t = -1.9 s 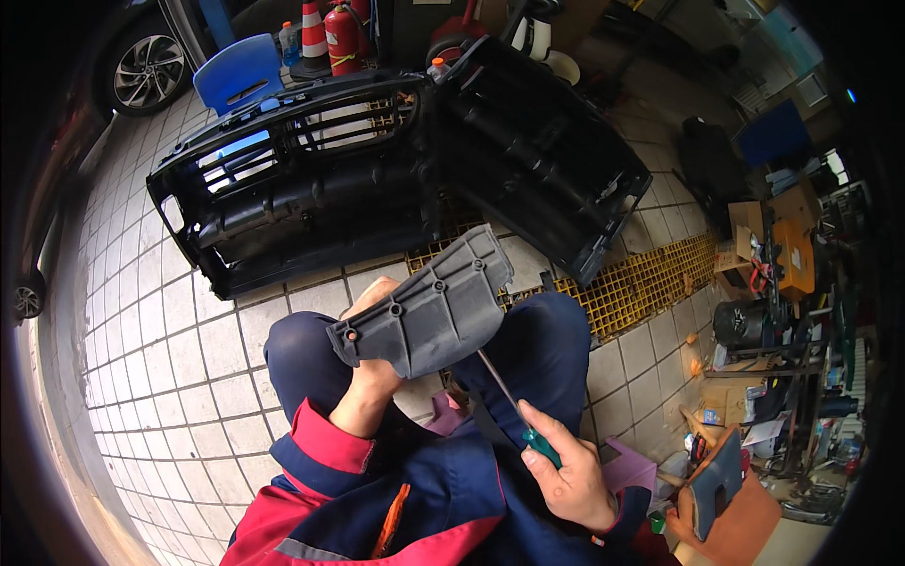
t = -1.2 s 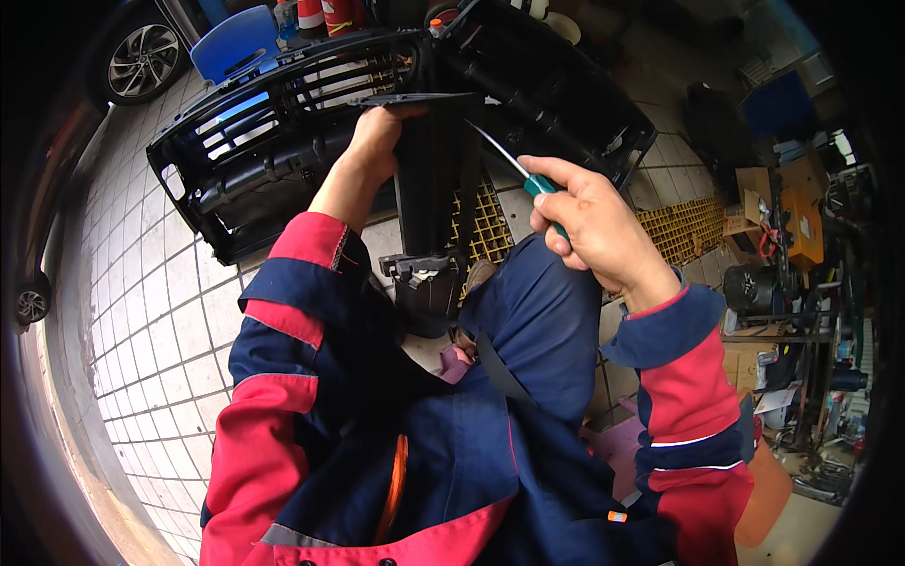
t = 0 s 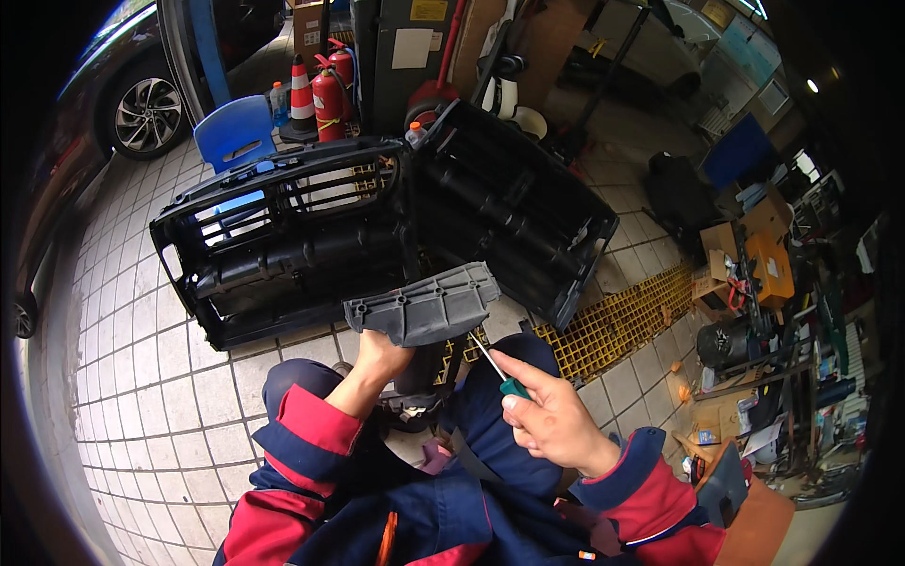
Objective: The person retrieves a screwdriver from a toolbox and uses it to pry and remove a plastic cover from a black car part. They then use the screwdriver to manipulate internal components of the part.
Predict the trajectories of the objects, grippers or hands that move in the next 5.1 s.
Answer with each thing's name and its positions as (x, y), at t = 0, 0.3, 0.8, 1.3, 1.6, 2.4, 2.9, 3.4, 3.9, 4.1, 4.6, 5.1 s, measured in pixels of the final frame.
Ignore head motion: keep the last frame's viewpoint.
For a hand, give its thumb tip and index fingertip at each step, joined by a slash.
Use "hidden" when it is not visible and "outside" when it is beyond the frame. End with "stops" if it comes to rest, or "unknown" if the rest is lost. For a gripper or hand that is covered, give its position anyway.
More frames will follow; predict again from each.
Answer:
green-handled screwdriver: (506, 379) (505, 382) (522, 396) (566, 350) (542, 286) (550, 341) (547, 353) (546, 356) (547, 345) (549, 343) (563, 380) (484, 321)
gray ribbed plastic end cover: (424, 307) (434, 320) (441, 352) (422, 246) (456, 256) (450, 226) (458, 229) (459, 234) (458, 237) (458, 239) (453, 245) (478, 352)
louver assembly with gray linkage housing: (410, 405) (415, 404) (425, 416) (416, 382) (428, 376) (395, 346) (390, 341) (387, 343) (400, 347) (401, 347) (383, 356) (402, 383)
left hand: (417, 317)/(422, 309) (426, 333)/(429, 320) (436, 358)/(440, 337) (414, 258)/(419, 248) (443, 258)/(452, 249) (495, 268)/(486, 255) (497, 270)/(489, 255) (500, 276)/(498, 260) (503, 277)/(492, 267) (502, 279)/(495, 265) (496, 285)/(486, 276) (499, 396)/(514, 382)
right hand: (507, 404)/(496, 356) (505, 396)/(499, 351) (529, 396)/(496, 387) (545, 359)/(546, 355) (511, 292)/(514, 273) (537, 359)/(534, 325) (544, 360)/(544, 326) (545, 365)/(539, 326) (544, 351)/(537, 318) (545, 343)/(537, 312) (561, 389)/(551, 376) (479, 353)/(479, 340)

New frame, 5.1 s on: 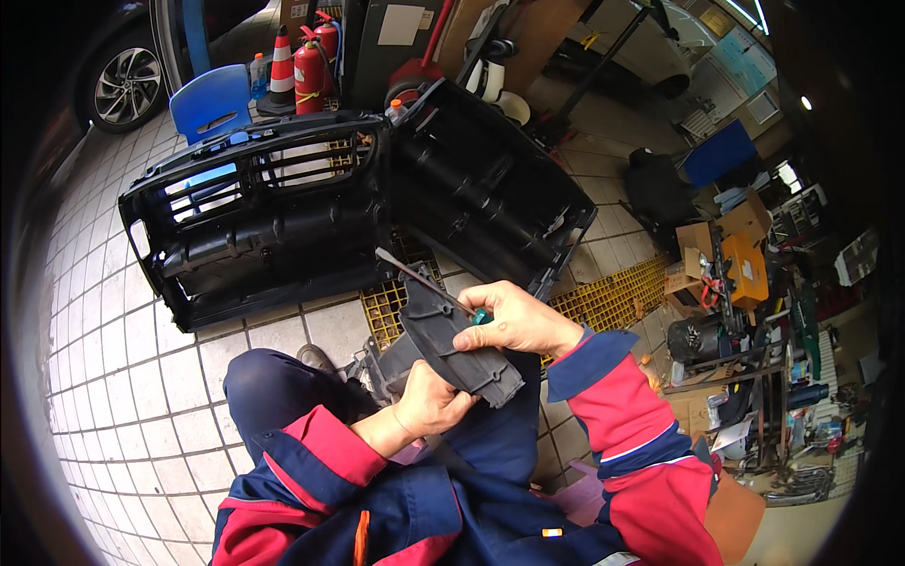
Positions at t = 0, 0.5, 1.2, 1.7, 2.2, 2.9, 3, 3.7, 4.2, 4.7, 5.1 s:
green-handled screwdriver: (464, 307) (494, 302) (488, 317) (580, 307) (552, 304) (469, 244) (483, 232) (463, 240) (491, 285) hidden hidden
gray ribbed plastic end cover: (455, 340) (468, 332) (465, 364) (557, 329) hidden hidden hidden hidden hidden hidden hidden
louver assembly with gray linkage housing: (375, 371) (380, 353) (402, 352) (410, 380) (384, 358) (391, 266) (408, 255) (425, 222) (462, 220) (452, 234) (454, 232)
gray ribbed plastic end cover with slats: hidden hidden hidden hidden hidden (371, 352) (366, 315) (398, 313) (390, 350) (418, 422) (426, 432)
long dark plastic louver slat: hidden hidden hidden hidden hidden hidden hidden hidden (480, 211) (477, 231) (478, 234)
left hand: (477, 386)/(492, 372) (472, 387)/(487, 376) (468, 378)/(471, 332) (464, 344)/(443, 296) (426, 308)/(427, 293) (328, 163)/(336, 161) (350, 203)/(380, 191) (443, 252)/(415, 198) (431, 247)/(417, 192) (404, 210)/(417, 211) (391, 203)/(417, 219)
right hand: (457, 341)/(457, 326) (479, 320)/(472, 322) (469, 333)/(471, 344) (572, 307)/(560, 317) (528, 319)/(520, 301) (436, 267)/(436, 252) (459, 249)/(453, 229) (448, 247)/(452, 206) (511, 223)/(472, 215) (505, 216)/(460, 227) (510, 211)/(463, 224)

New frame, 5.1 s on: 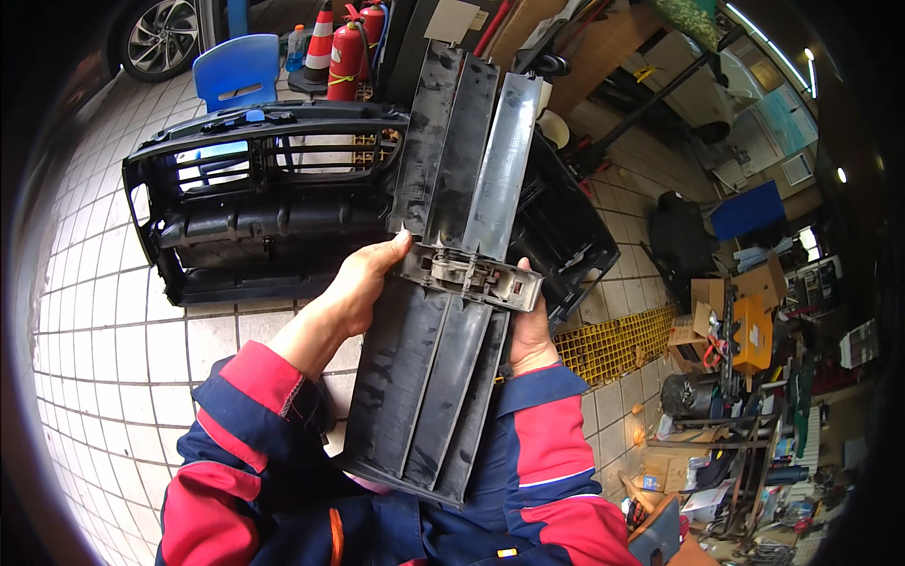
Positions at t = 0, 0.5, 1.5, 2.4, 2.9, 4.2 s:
louver assembly with gray linkage housing: (467, 273) (471, 272) (470, 284) (469, 287) (491, 290) (547, 254)
gray ribbed plastic end cover with slats: (399, 481) (400, 492) (404, 489) (404, 501) (375, 455) (377, 402)
long dark plastic louver slat: (492, 280) (495, 277) (496, 286) (502, 291) (522, 302) (568, 276)
left hand: (401, 228)/(428, 250) (398, 223)/(432, 248) (402, 223)/(425, 236) (396, 217)/(433, 237) (408, 261)/(436, 254) (370, 367)/(374, 336)
right hand: (532, 260)/(478, 264) (548, 261)/(490, 262) (542, 262)/(464, 267) (539, 258)/(479, 252) (551, 270)/(497, 259) (584, 283)/(553, 263)

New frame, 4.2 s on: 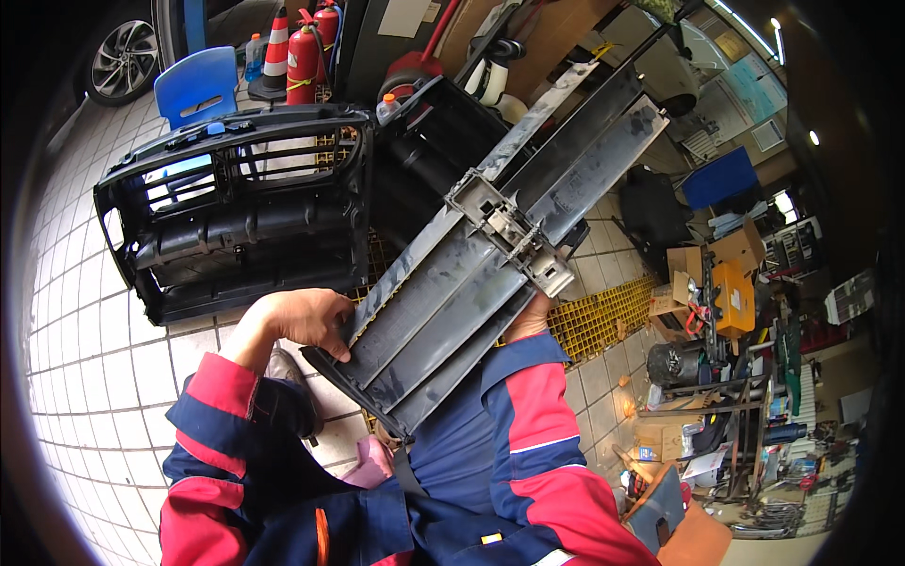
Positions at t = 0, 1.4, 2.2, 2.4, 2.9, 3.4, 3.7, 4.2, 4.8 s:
green-handled screwdriver: hidden (432, 358) (440, 298) (428, 274) (419, 274) (419, 296) (435, 295) (431, 270) (451, 289)
louver assembly with gray linkage housing: (509, 232) (377, 328) (339, 390) (352, 375) (347, 350) (351, 348) (348, 365) (325, 344) (335, 348)
gray ribbed plastic end cover with slats: (356, 395) (436, 255) (390, 183) (393, 172) (395, 180) (399, 191) (387, 172) (379, 177) (359, 172)
left hand: (345, 361)/(347, 330) (340, 250)/(359, 230) (365, 199)/(369, 191) (369, 189)/(371, 182) (377, 193)/(374, 183) (373, 204)/(379, 191) (355, 188)/(359, 176) (368, 200)/(365, 187) (345, 195)/(345, 178)
right hand: (550, 258)/(517, 241) (434, 326)/(404, 335) (436, 320)/(432, 274) (431, 291)/(424, 252) (419, 287)/(414, 250) (440, 297)/(400, 267) (438, 305)/(429, 267) (432, 287)/(430, 247) (454, 297)/(443, 263)

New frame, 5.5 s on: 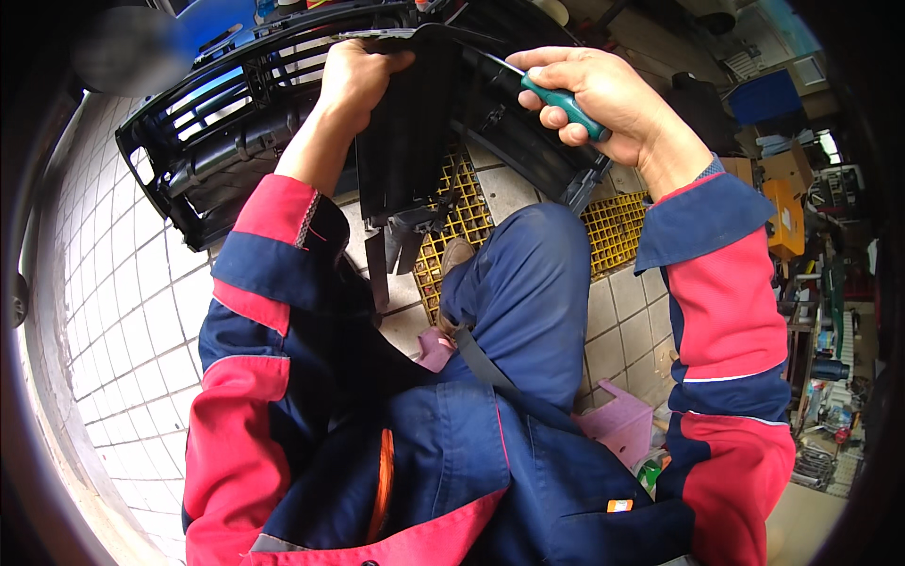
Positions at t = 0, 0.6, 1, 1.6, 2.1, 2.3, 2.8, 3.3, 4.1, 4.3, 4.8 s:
green-handled screwdriver: (529, 79) (513, 81) (504, 83) (594, 236) (563, 117) (574, 114) (560, 120) (462, 263) (408, 264) (400, 263) (469, 224)
louver assembly with gray linkage housing: (404, 224) (413, 222) (426, 246) (435, 175) (461, 223) (461, 215) (433, 230) (407, 254) (379, 255) (385, 222) (409, 120)
gray ribbed plastic end cover with slats: (421, 34) (437, 46) (451, 53) (448, 118) (465, 85) (463, 88) (463, 95) (413, 58) outside (582, 60) hidden
long dark plastic louver slat: hidden hidden hidden hidden hidden hidden (500, 261) (477, 316) (372, 322) (366, 332) (425, 166)
left hand: (413, 54)/(410, 43) (420, 63)/(415, 52) (434, 73)/(430, 61) (399, 114)/(418, 105) (413, 97)/(427, 83) (410, 97)/(427, 81) (435, 91)/(442, 85) (401, 70)/(404, 58) outside (567, 72)/(563, 75) (389, 97)/(376, 97)
right hand: (535, 74)/(514, 60) (525, 88)/(508, 69) (517, 113)/(505, 90) (593, 248)/(588, 237) (521, 123)/(531, 103) (539, 105)/(539, 100) (531, 121)/(533, 113) (464, 297)/(483, 263) (388, 296)/(396, 296) (388, 290)/(395, 281) (437, 233)/(443, 207)

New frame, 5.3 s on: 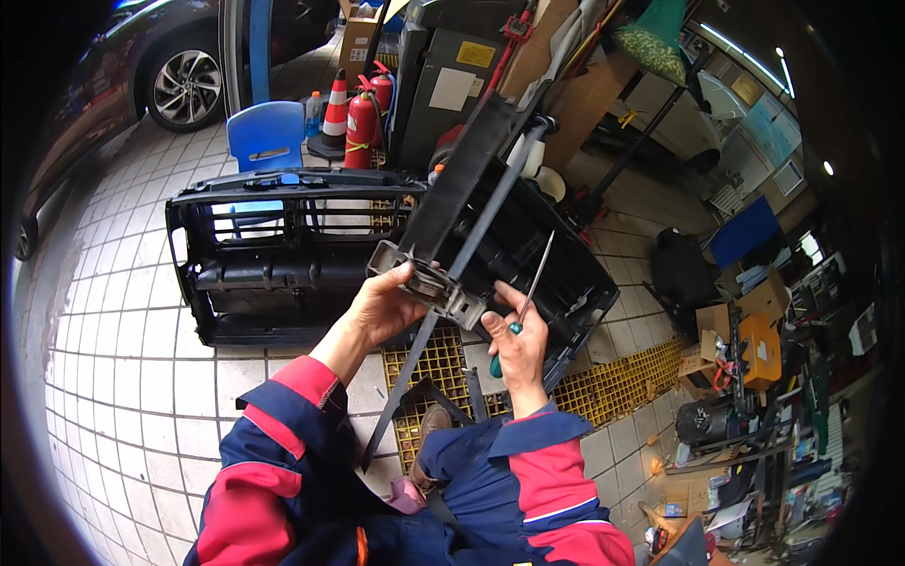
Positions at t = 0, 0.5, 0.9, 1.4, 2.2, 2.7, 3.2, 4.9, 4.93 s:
green-handled screwdriver: (520, 317) (512, 302) (556, 307) (564, 324) (517, 298) (514, 301) (519, 296) (512, 302) (512, 302)
louver assembly with gray linkage housing: (427, 284) (437, 313) (409, 290) (424, 297) (453, 318) stops
long dark plastic louver slat: (441, 300) (458, 344) (515, 348) (465, 366) (415, 377) stops
left hand: (407, 267)/(430, 262) (442, 296)/(445, 288) (397, 259)/(410, 266) (387, 236)/(435, 260) (463, 332)/(460, 304) (464, 331)/(457, 302) (467, 335)/(459, 304) (448, 325)/(453, 308) (445, 324)/(453, 309)
right hand: (485, 315)/(498, 292) (490, 297)/(484, 288) (538, 299)/(529, 288) (538, 311)/(544, 309) (508, 278)/(503, 285) (506, 283)/(504, 288) (514, 286)/(502, 288) (497, 283)/(498, 284) (497, 284)/(498, 284)

